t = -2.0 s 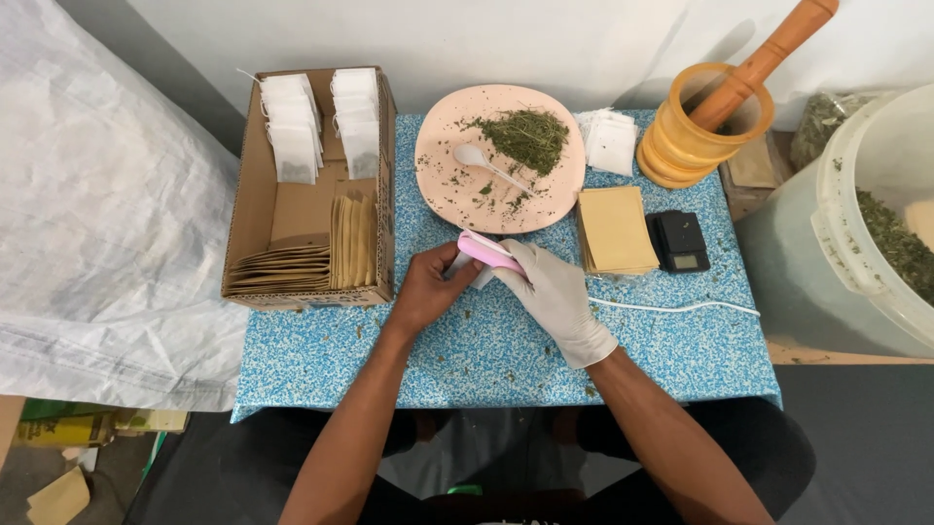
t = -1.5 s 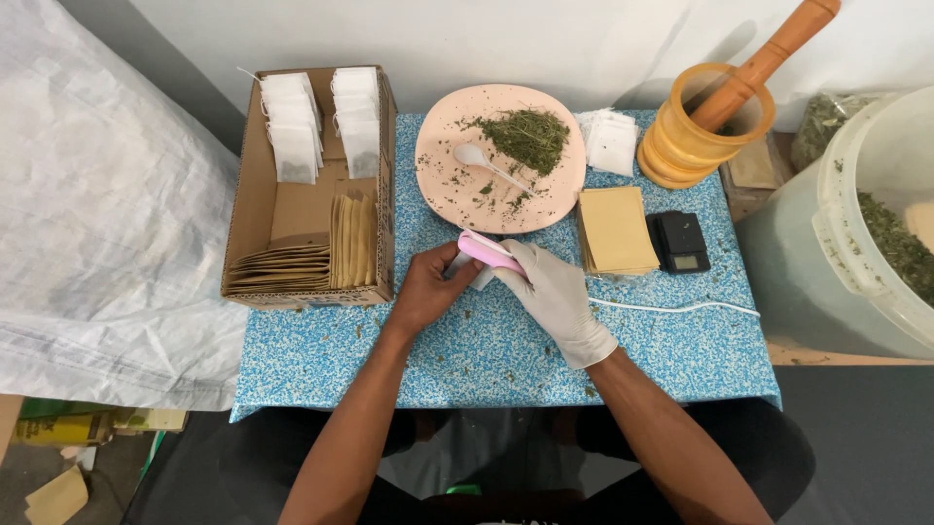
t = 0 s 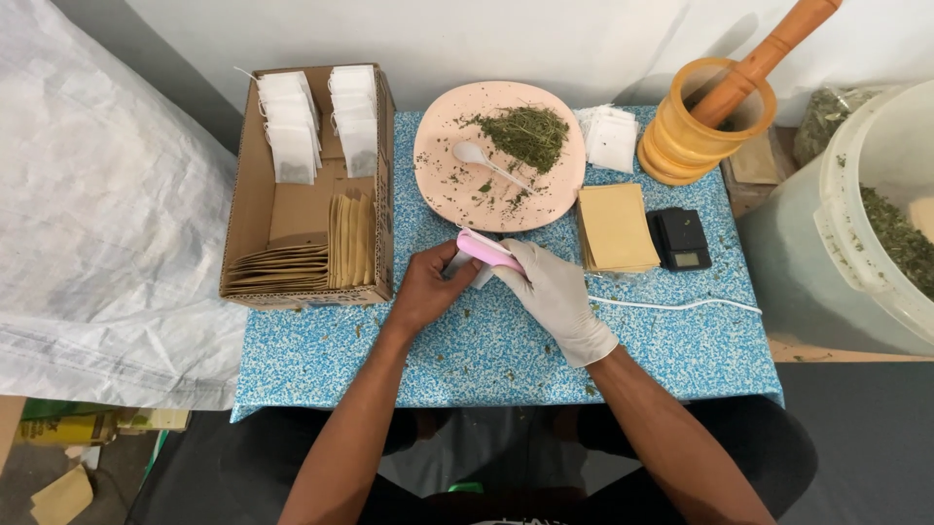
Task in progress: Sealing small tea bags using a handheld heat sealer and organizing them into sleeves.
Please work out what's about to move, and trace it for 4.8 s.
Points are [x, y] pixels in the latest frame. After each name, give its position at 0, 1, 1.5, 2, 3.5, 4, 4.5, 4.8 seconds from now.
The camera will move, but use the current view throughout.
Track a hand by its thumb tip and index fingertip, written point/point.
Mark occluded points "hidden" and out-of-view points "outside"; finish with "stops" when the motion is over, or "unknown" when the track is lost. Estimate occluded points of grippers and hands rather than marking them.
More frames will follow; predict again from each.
pink handheld heat sealer: [506, 260] [506, 258] [506, 259] [506, 259] [517, 257] [528, 277] stops
white tea bag: [471, 267] [471, 265] [471, 267] [471, 266] [463, 251] [452, 240] stops
left hand: [480, 260]/[487, 256] [481, 258]/[485, 260] [479, 261]/[479, 269] [482, 261]/[483, 267] [467, 250]/[470, 255] [450, 233]/[459, 234] [453, 235]/[461, 240] [454, 237]/[461, 242]
right hand: [492, 266]/[498, 246] [496, 261]/[499, 243] [494, 261]/[497, 245] [494, 258]/[498, 246] [502, 260]/[511, 232] [513, 293]/[522, 257] [511, 306]/[522, 266] [513, 302]/[526, 258]

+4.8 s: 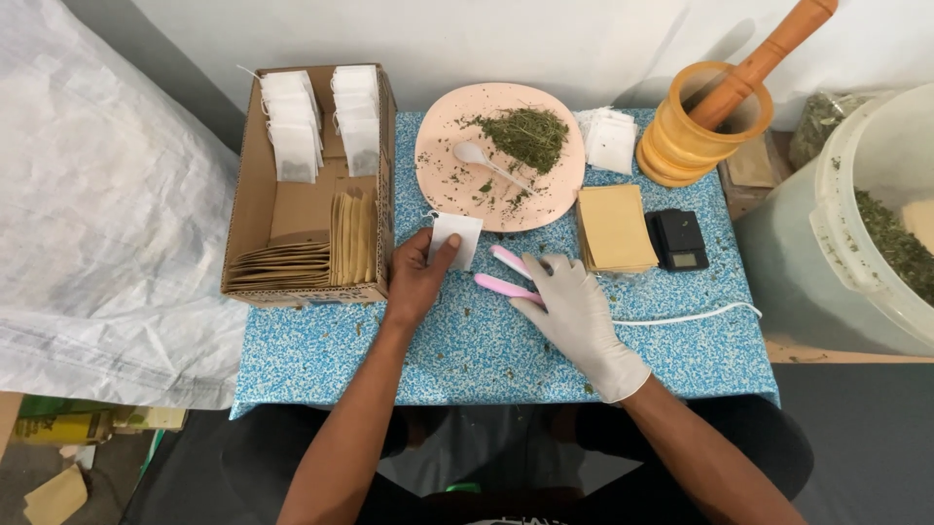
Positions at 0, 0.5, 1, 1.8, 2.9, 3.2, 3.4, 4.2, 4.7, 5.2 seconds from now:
white tea bag: [455, 241] [456, 241] [456, 242] [457, 242] [458, 243] [458, 244] [459, 243] [486, 257] [519, 285] [517, 292]
brown paper sleeve: [619, 227] [619, 227] [619, 227] [619, 227] [615, 220] [615, 209] [628, 208] [547, 229] [516, 278] [509, 290]
left hand: [455, 236]/[461, 241] [458, 238]/[463, 241] [459, 238]/[464, 242] [459, 239]/[464, 243] [459, 239]/[464, 245] [459, 243]/[464, 242] [459, 243]/[463, 244] [493, 262]/[494, 259] [522, 289]/[522, 294] [517, 296]/[520, 299]
right hand: [513, 301]/[525, 258] [514, 300]/[530, 255] [564, 254]/[581, 213] [609, 287]/[610, 243] [627, 264]/[632, 263] [657, 226]/[651, 235] [675, 211]/[666, 218] [595, 222]/[574, 221] [537, 258]/[525, 261] [528, 259]/[503, 233]

